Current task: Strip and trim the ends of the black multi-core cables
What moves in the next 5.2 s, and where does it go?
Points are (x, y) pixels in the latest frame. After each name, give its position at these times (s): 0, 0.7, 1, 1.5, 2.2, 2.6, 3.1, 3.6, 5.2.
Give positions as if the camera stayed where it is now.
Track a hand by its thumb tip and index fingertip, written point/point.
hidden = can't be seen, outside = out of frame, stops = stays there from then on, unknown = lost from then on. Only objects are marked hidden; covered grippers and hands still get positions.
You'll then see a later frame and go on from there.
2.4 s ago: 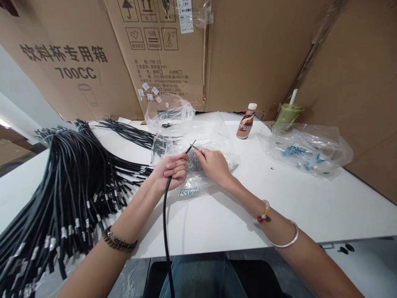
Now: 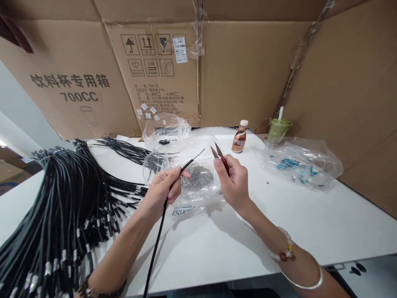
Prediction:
black multi-core cable: (166, 204) (168, 204) (168, 201) (169, 201) (172, 199) (173, 200) (173, 201) (174, 201) hidden
red-handled thread snips: (221, 158) (212, 174) (213, 172) (218, 171) (220, 172) (220, 171) (220, 172) (221, 172) (199, 219)
left hand: (181, 165)/(192, 179) (182, 182)/(193, 170) (183, 179)/(190, 170) (186, 175)/(188, 171) (189, 176)/(190, 174) (190, 176)/(192, 174) (190, 176)/(193, 174) (191, 179)/(193, 177) unknown
right hand: (215, 160)/(224, 176) (206, 174)/(217, 187) (205, 172)/(218, 184) (210, 174)/(223, 179) (211, 177)/(230, 181) (212, 177)/(232, 181) (211, 177)/(229, 181) (213, 178)/(230, 182) (192, 227)/(206, 225)

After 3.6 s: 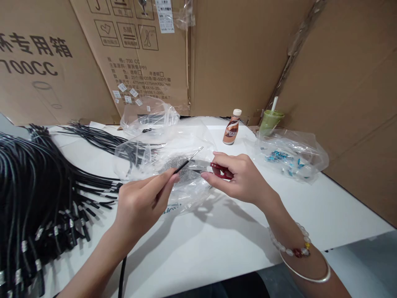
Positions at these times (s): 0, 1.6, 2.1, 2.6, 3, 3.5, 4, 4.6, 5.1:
black multi-core cable: (151, 207) hidden hidden (89, 281) (100, 266) (107, 258) (111, 252) (135, 218) (141, 224)
red-handled thread snips: (212, 169) (184, 224) (182, 224) (182, 225) (180, 221) (184, 216) (184, 203) (190, 166) (201, 159)
right hand: (201, 176)/(222, 180) (175, 235)/(192, 229) (175, 234)/(190, 227) (173, 232)/(188, 224) (171, 232)/(189, 225) (171, 229)/(191, 223) (173, 210)/(195, 217) (183, 167)/(200, 176) (193, 160)/(202, 173)

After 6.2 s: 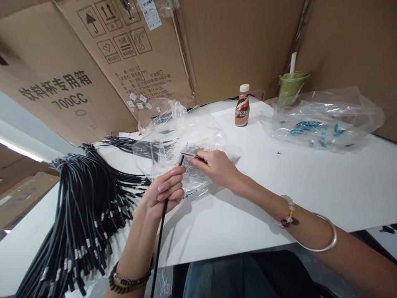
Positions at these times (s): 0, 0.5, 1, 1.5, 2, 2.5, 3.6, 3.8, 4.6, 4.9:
black multi-core cable: (164, 209) (165, 210) (164, 208) (162, 208) (160, 208) (147, 208) (147, 211) (148, 225) (149, 220) (149, 215)
red-handled thread snips: (195, 156) (201, 149) (199, 153) (200, 152) (203, 148) (199, 151) (198, 159) (196, 163) stops
left hand: (178, 169)/(171, 175) (176, 165)/(171, 174) (176, 167)/(167, 176) (178, 171)/(165, 175) (175, 165)/(177, 177) (168, 186)/(168, 180) (171, 180)/(176, 185) (174, 176)/(181, 189) (169, 177)/(174, 196) (169, 181)/(174, 190)
right hand: (188, 159)/(207, 167) (193, 152)/(211, 162) (190, 155)/(210, 164) (191, 154)/(212, 163) (195, 150)/(213, 160) (191, 156)/(211, 165) (187, 163)/(209, 170) (186, 169)/(208, 172) stops

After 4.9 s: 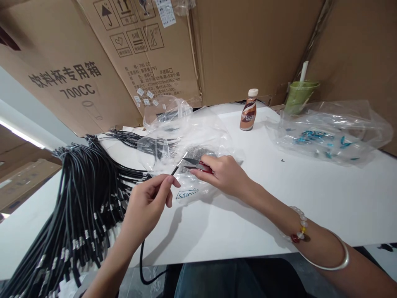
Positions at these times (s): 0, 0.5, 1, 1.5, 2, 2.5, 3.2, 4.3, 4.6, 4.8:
black multi-core cable: (151, 211) (151, 208) (152, 207) (151, 207) (151, 208) (149, 206) (150, 205) (153, 189) (156, 192) (156, 192)
red-handled thread snips: (200, 166) (199, 166) (200, 165) (201, 164) (200, 164) (201, 166) (199, 168) (199, 162) (211, 148) (209, 156)
left hand: (173, 179)/(177, 189) (172, 179)/(177, 186) (174, 182)/(178, 188) (173, 182)/(178, 189) (172, 183)/(177, 188) (171, 181)/(175, 192) (174, 179)/(174, 191) (174, 168)/(167, 181) (178, 177)/(170, 187) (179, 179)/(173, 185)
right hand: (190, 171)/(212, 172) (190, 171)/(211, 172) (191, 171)/(212, 172) (191, 170)/(213, 172) (192, 169)/(214, 171) (192, 171)/(209, 174) (190, 174)/(203, 172) (194, 166)/(204, 172) (203, 153)/(213, 162) (196, 164)/(213, 163)

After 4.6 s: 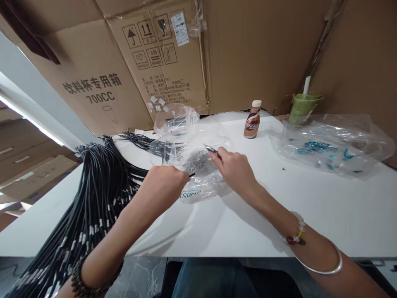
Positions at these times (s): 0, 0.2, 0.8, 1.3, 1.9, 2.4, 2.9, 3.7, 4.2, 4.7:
black multi-core cable: (164, 189) (164, 188) (164, 196) (147, 205) (165, 212) (158, 217) (152, 250) outside (106, 279) (115, 243)
red-handled thread snips: (215, 152) (212, 160) (204, 180) (203, 173) (211, 164) (206, 183) (201, 217) (143, 264) (189, 290) (338, 137)
blue foil scrap: hidden hidden hidden hidden hidden hidden hidden (177, 292) outside hidden
left hand: (184, 176)/(176, 186) (184, 178)/(179, 184) (183, 189)/(185, 194) (170, 189)/(179, 200) (183, 192)/(187, 182) (174, 202)/(182, 200) (175, 234)/(180, 233) outside unknown
right hand: (207, 156)/(216, 166) (201, 166)/(215, 166) (201, 192)/(213, 194) (189, 183)/(190, 185) (196, 168)/(212, 183) (209, 176)/(200, 181) (215, 218)/(223, 218) outside outside (320, 128)/(340, 145)

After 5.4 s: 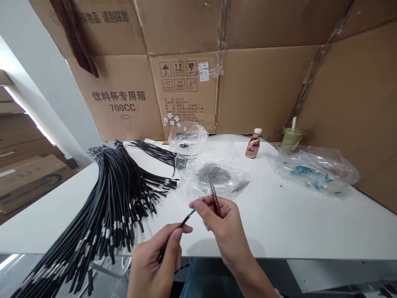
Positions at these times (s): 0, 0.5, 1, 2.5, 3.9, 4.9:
black multi-core cable: (166, 247) (166, 252) (168, 253) (178, 256) (137, 282) (147, 277)
red-handled thread snips: (215, 199) (217, 201) (201, 199) outside (180, 210) (170, 212)
left hand: (179, 229)/(188, 234) (179, 230)/(188, 242) (179, 239)/(189, 241) (183, 237)/(193, 245) (143, 253)/(151, 248) (151, 236)/(157, 269)
right hand: (192, 200)/(188, 206) (196, 203)/(188, 211) (190, 209)/(183, 221) (191, 255)/(178, 251) (152, 218)/(158, 228) (156, 228)/(167, 241)

